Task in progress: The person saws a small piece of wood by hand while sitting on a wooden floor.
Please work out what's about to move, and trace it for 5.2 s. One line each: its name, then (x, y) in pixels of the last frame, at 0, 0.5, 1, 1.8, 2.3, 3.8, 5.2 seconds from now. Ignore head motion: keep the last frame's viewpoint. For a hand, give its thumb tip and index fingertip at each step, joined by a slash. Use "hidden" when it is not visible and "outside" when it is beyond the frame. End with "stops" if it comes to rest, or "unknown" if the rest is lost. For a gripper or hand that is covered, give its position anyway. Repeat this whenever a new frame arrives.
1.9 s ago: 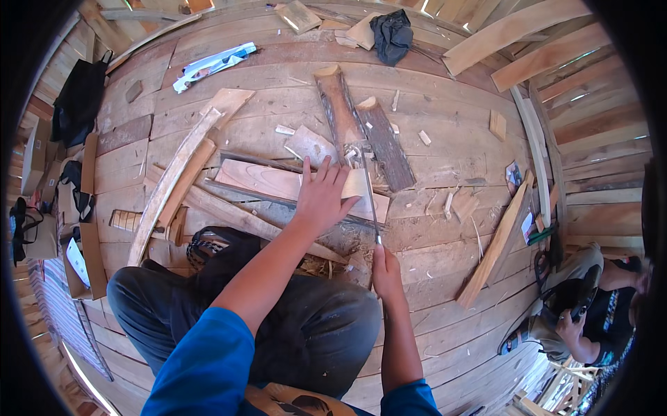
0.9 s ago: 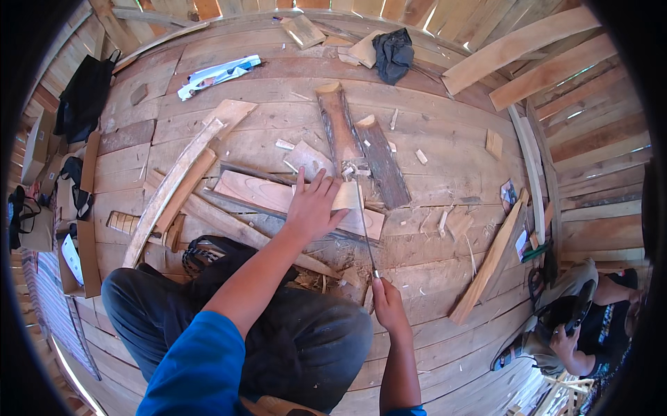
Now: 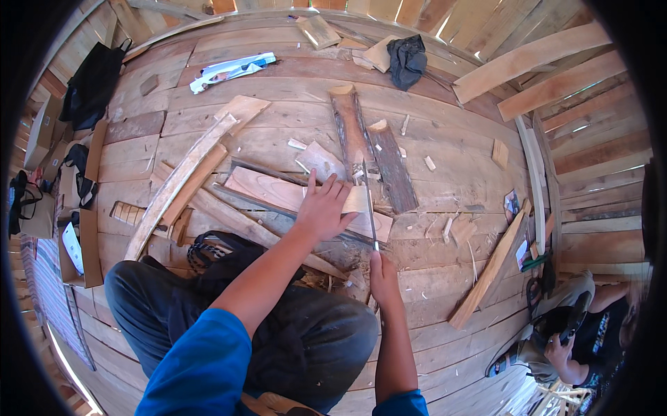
hand saw with long handle: (374, 229) (373, 231) (376, 242) (377, 242) (378, 247) (377, 267) (372, 228)
right hand: (375, 251)/(369, 259) (376, 253)/(370, 263) (376, 263)/(369, 277) (381, 264)/(373, 281) (378, 267)/(371, 283) (378, 288)/(371, 300) (374, 251)/(367, 262)

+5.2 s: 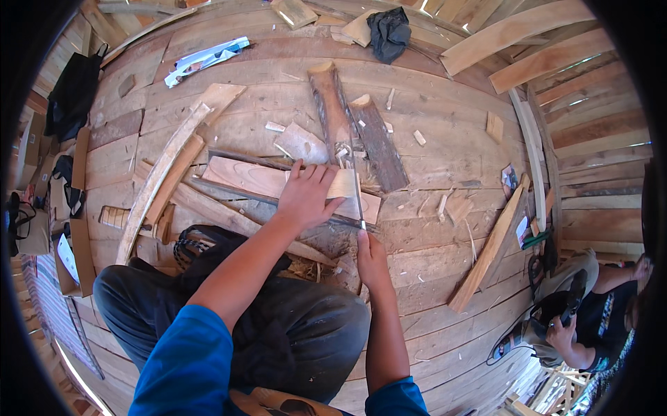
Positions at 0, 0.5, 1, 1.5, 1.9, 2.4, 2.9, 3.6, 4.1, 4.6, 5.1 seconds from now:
hand saw with long handle: (361, 209) (360, 206) (362, 209) (364, 204) (367, 215) (368, 239) (394, 306) (364, 337) (367, 338) (369, 336) (385, 309)
small pale wood block: (329, 183) (327, 181) (329, 184) (332, 181) (334, 186) (330, 185) (327, 174) (164, 255) (171, 230) (218, 261) (291, 224)
left hand: (342, 197)/(334, 166) (341, 195)/(332, 164) (342, 198)/(335, 167) (344, 197)/(336, 166) (345, 200)/(339, 168) (343, 201)/(337, 169) (336, 187)/(327, 154) (164, 262)/(154, 250) (187, 237)/(177, 222) (230, 256)/(239, 228) (309, 241)/(300, 199)
right hand: (364, 234)/(358, 246) (364, 233)/(359, 244) (365, 235)/(360, 248) (368, 231)/(363, 242) (369, 240)/(365, 255) (370, 258)/(365, 273) (392, 328)/(385, 342) (351, 332)/(356, 338) (353, 331)/(358, 339) (353, 333)/(358, 338) (379, 334)/(365, 341)

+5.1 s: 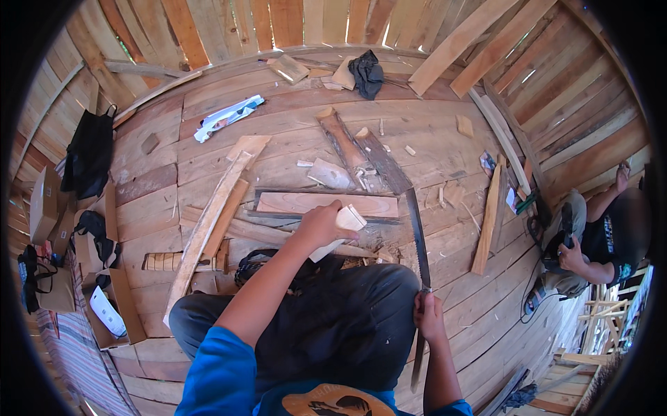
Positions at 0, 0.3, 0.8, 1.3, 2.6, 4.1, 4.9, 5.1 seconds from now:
hand saw with long handle: (424, 272) (423, 247) (397, 232) (393, 228) (384, 218) (382, 213) (384, 219) (379, 207)
small pale wood block: (339, 230) (354, 216) (349, 219) (346, 202) stops
left hand: (357, 237)/(340, 211) (368, 223)/(355, 195) (360, 216)/(347, 197) (352, 214)/(352, 195) (359, 207)/(349, 190) stops
right hand: (426, 291)/(417, 305) (424, 266)/(422, 274) (402, 249)/(403, 254) (397, 243)/(399, 245) (391, 236)/(395, 236) (388, 230)/(394, 232) (389, 233)/(395, 235) (385, 223)/(390, 224)

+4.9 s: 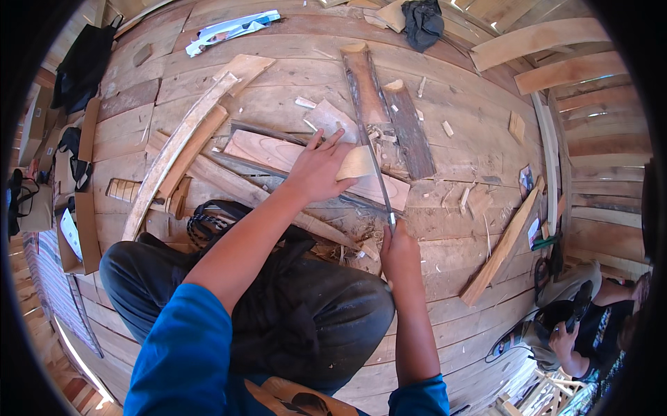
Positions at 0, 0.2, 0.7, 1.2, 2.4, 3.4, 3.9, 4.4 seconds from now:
hand saw with long handle: (388, 205) (386, 188) (388, 190) (387, 192) (395, 209) (385, 188) (390, 186) (404, 234)
small pale wood block: (347, 164) (346, 162) (346, 160) (343, 160) (340, 153) (337, 152) (332, 142) (333, 143)
left hand: (354, 177)/(351, 149) (354, 178)/(353, 149) (354, 177)/(351, 152) (349, 178)/(350, 155) (345, 169)/(344, 147) (345, 169)/(344, 147) (342, 161)/(339, 143) (336, 158)/(334, 134)
right hand: (387, 227)/(393, 230) (386, 211)/(393, 214) (389, 217)/(395, 218) (389, 218)/(394, 220) (394, 229)/(402, 230) (387, 211)/(393, 212) (390, 210)/(396, 210) (406, 257)/(413, 260)

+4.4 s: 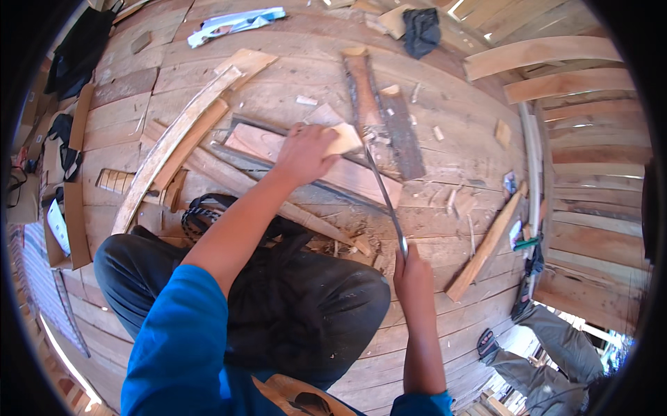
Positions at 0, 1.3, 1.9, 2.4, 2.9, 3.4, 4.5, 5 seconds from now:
hand saw with long handle: (398, 230) (385, 281) (382, 285) (381, 285) (381, 285) (386, 289) (375, 311) (355, 313)
small pale wood block: (333, 141) (172, 129) (186, 142) (190, 143) (191, 147) (225, 158) (277, 265) (287, 279)
left hand: (336, 156)/(335, 133) (162, 121)/(192, 83) (199, 173)/(208, 95) (204, 174)/(210, 116) (206, 179)/(214, 123) (229, 226)/(239, 132) (253, 299)/(268, 231) (257, 317)/(276, 257)
right hand: (400, 252)/(405, 255) (364, 302)/(379, 305) (362, 303)/(378, 305) (361, 302)/(375, 308) (361, 302)/(376, 306) (366, 310)/(378, 306) (343, 335)/(362, 325) (344, 332)/(363, 323)

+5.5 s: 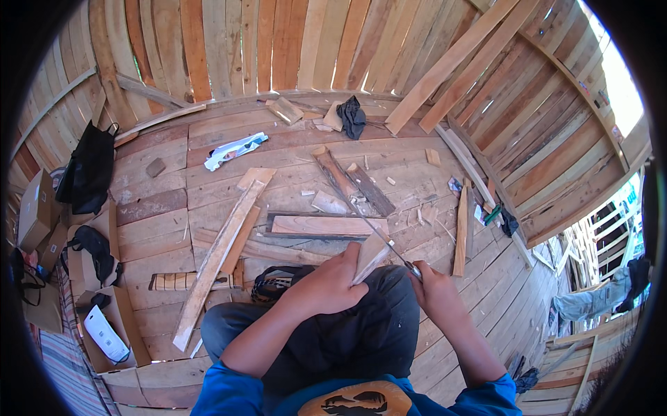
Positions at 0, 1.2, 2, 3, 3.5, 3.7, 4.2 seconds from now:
hand saw with long handle: (404, 261) (410, 262) (392, 258) (390, 246) (385, 248) (380, 248) (385, 222)
small pale wood block: (369, 257) (384, 268) (361, 263) (357, 263) (361, 267) (353, 267) (365, 228)
left hand: (360, 284)/(357, 253) (377, 291)/(364, 254) (370, 270)/(359, 256) (365, 275)/(358, 250) (370, 278)/(359, 256) (365, 265)/(353, 255) (324, 265)/(306, 246)
right hand: (410, 277)/(415, 269) (405, 267)/(413, 275) (399, 284)/(397, 275) (403, 277)/(408, 268) (398, 280)/(407, 273) (395, 277)/(402, 272) (395, 240)/(401, 238)

